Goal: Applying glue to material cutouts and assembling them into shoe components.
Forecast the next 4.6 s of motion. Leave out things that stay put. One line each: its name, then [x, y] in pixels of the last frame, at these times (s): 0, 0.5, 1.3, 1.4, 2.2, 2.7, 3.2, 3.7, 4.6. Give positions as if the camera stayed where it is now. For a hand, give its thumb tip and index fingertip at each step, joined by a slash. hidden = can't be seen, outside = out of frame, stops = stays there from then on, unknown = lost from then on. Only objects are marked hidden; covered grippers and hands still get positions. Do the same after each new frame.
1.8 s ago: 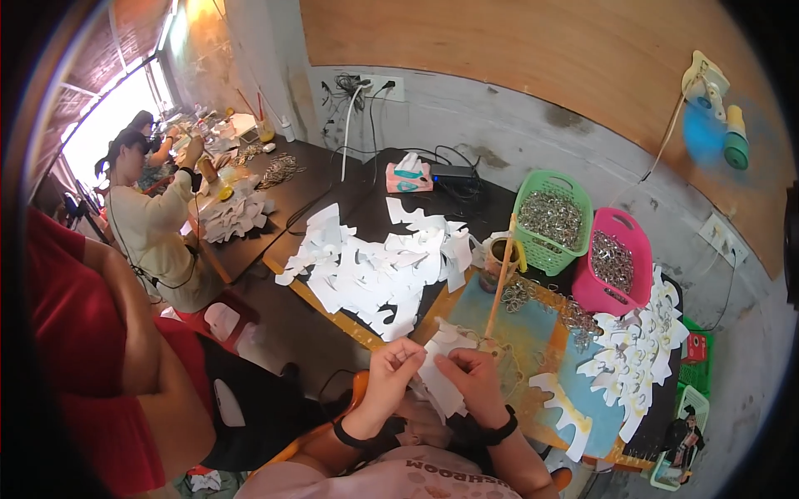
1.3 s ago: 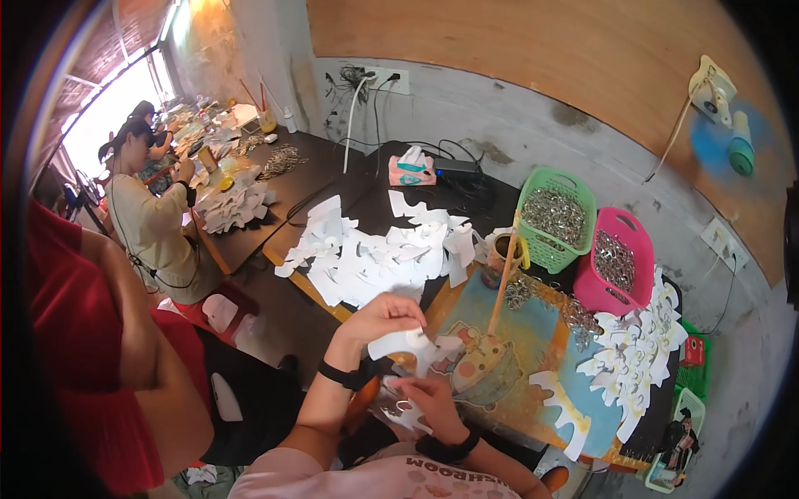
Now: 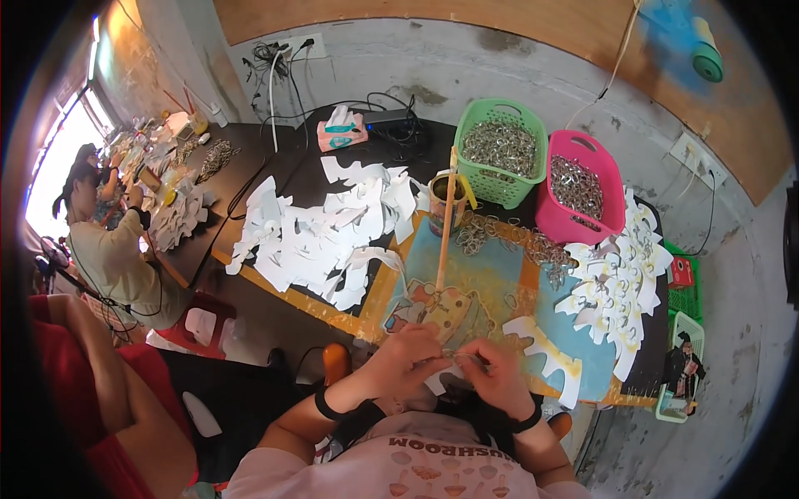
white cutout with metal rings: [443, 373] [450, 358] [416, 349] [412, 343] [440, 355] [455, 397] hidden hidden hidden
plain white notched cutout: [372, 258] [372, 258] [372, 258] [372, 258] [370, 256] [368, 288] [354, 301] [365, 303] [370, 308]
left hand: [447, 364]/[434, 364] [458, 357]/[449, 348] [433, 355]/[433, 344] [433, 359]/[433, 347] [351, 257]/[368, 258] [372, 300]/[367, 310] [364, 315]/[358, 319] [384, 323]/[379, 321] [377, 329]/[375, 323]
right hand: [457, 364]/[458, 353] [464, 350]/[460, 343] [452, 359]/[454, 345] [450, 365]/[453, 356] [466, 382]/[460, 377] [457, 410]/[448, 373] [390, 372]/[397, 307] [397, 371]/[400, 311] [401, 376]/[409, 316]

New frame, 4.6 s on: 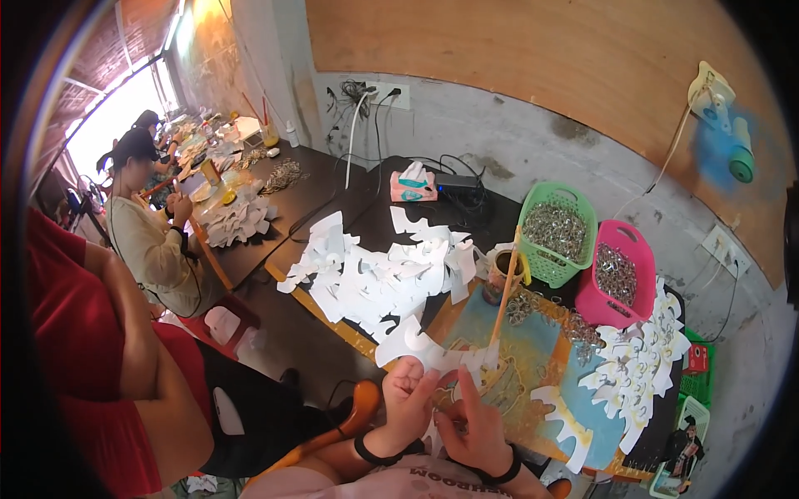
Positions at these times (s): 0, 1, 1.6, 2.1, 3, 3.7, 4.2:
white cutout with metal rings: hidden [477, 438] hidden hidden [481, 409] [486, 424] [490, 428]
plain white notched cutout: [436, 354] [441, 344] [440, 336] stops
left hand: [430, 374]/[429, 369] [445, 362]/[446, 352] [482, 389]/[489, 383] [495, 422]/[503, 415] [479, 412]/[483, 397] [485, 412]/[481, 408] [484, 415]/[479, 415]
right hand: [441, 418]/[463, 368] [491, 413]/[494, 398] [495, 413]/[490, 399] [506, 419]/[502, 405] [497, 414]/[497, 407] [498, 407]/[504, 411] [497, 422]/[505, 421]

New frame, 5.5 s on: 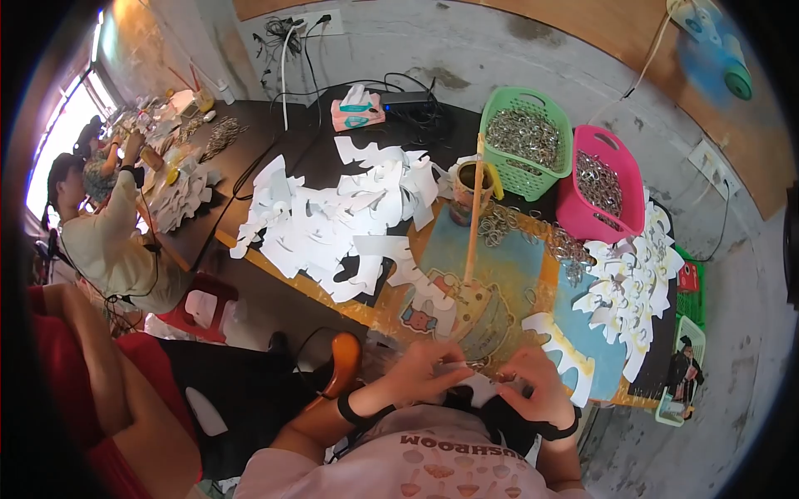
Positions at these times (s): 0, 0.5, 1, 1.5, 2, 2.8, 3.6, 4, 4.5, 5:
white cutout with metal rings: [474, 382] [475, 388] [464, 379] [461, 384] [457, 398] [465, 393] [465, 390] [473, 387] [483, 386] [628, 308]
left hand: [463, 377]/[461, 363] [471, 374]/[469, 365] [401, 295]/[405, 272] [410, 283]/[422, 257] [466, 385]/[460, 381] [471, 377]/[467, 382] [467, 376]/[468, 376] [473, 377]/[460, 374] [479, 378]/[467, 372] [461, 357]/[453, 359]
right hand: [498, 391]/[495, 381] [479, 384]/[489, 384] [482, 381]/[490, 380] [479, 385]/[487, 384] [483, 389]/[491, 388] [481, 380]/[486, 376] [480, 377]/[490, 378] [479, 389]/[489, 382] [491, 385]/[499, 378] [650, 329]/[662, 296]

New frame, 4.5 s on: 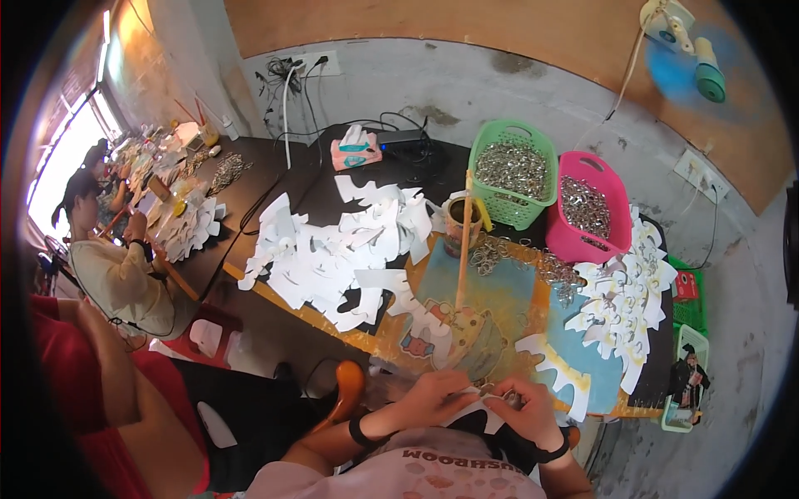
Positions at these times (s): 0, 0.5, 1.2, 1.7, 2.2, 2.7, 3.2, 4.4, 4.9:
white cutout with metal rings: [482, 407] [619, 323] [611, 285] [611, 285] [611, 285] [611, 285] [611, 285] hidden hidden
white notched cutout with yellow glue: [563, 368] [563, 368] [563, 368] [563, 368] [563, 368] [537, 367] [565, 370] [599, 380] [597, 380]
left hand: [474, 398]/[463, 393] [457, 379]/[450, 381] [448, 362]/[445, 357] [378, 290]/[377, 271] [391, 291]/[388, 276] [472, 374]/[475, 361] [494, 371]/[493, 360] [591, 373]/[594, 366] [583, 369]/[580, 365]
right hand: [487, 404]/[494, 398] [639, 340]/[648, 308] [536, 491]/[530, 496] [475, 429]/[464, 410] [407, 369]/[425, 335] [524, 411]/[548, 387] [578, 413]/[601, 388] [599, 395]/[604, 384] [596, 393]/[602, 381]

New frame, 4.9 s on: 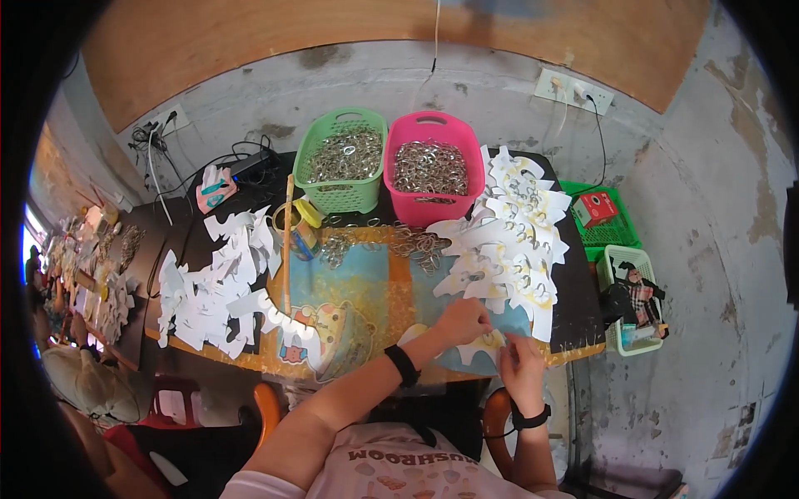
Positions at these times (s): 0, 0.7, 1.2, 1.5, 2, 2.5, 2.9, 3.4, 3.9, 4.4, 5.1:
small metal D-ring: hidden hidden [440, 245] [454, 281] [470, 327] stops
small metal D-ring: hidden hidden hidden hidden hidden hidden hidden [367, 255] [432, 300] [451, 327] [448, 327]
left hand: [487, 329]/[484, 326] [488, 319]/[491, 313] [433, 268]/[437, 264] [450, 285]/[453, 280] [466, 327]/[466, 326] [469, 321]/[466, 318] [398, 267]/[395, 256] [366, 268]/[366, 262] [433, 313]/[437, 305] [451, 326]/[454, 322] [363, 282]/[365, 276]

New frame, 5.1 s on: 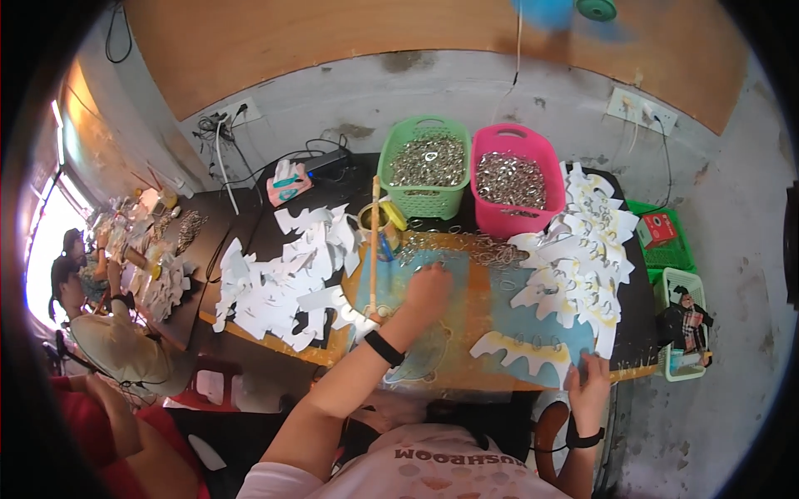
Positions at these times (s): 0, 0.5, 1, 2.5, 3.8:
white notched cutout with yellow glue: [526, 351] [526, 351] [526, 351] [526, 351] [583, 343]
pile of glued cutouts with rings: [578, 257] [578, 257] [578, 257] [585, 208] [585, 217]
left hand: [437, 287]/[439, 281] [501, 330]/[503, 324] [509, 333]/[513, 323] [455, 378]/[463, 363] [400, 350]/[384, 326]
right hand: [577, 371]/[586, 356] [574, 375]/[587, 358] [588, 377]/[593, 359] [587, 251]/[595, 197] [591, 335]/[608, 303]

